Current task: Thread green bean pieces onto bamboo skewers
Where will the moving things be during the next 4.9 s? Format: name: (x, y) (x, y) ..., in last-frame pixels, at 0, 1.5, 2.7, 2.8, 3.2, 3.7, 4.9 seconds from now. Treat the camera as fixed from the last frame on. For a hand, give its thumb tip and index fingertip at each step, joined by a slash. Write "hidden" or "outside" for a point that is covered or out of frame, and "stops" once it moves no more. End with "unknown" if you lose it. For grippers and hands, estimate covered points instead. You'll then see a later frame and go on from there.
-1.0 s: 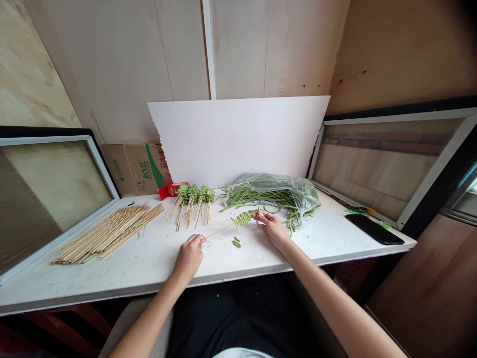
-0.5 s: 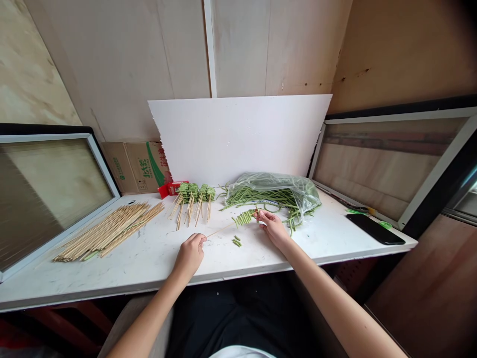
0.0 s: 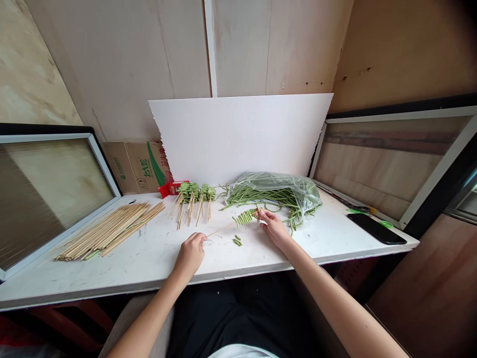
short green bean piece: (238, 238) (238, 238) (238, 238) (238, 238) (238, 238) (238, 237) (259, 214)
right hand: (261, 210)/(257, 214) (258, 211)/(255, 214) (255, 215)/(254, 218) (254, 216)/(253, 219) (246, 223)/(245, 227) (238, 236)/(238, 238) (260, 210)/(255, 213)

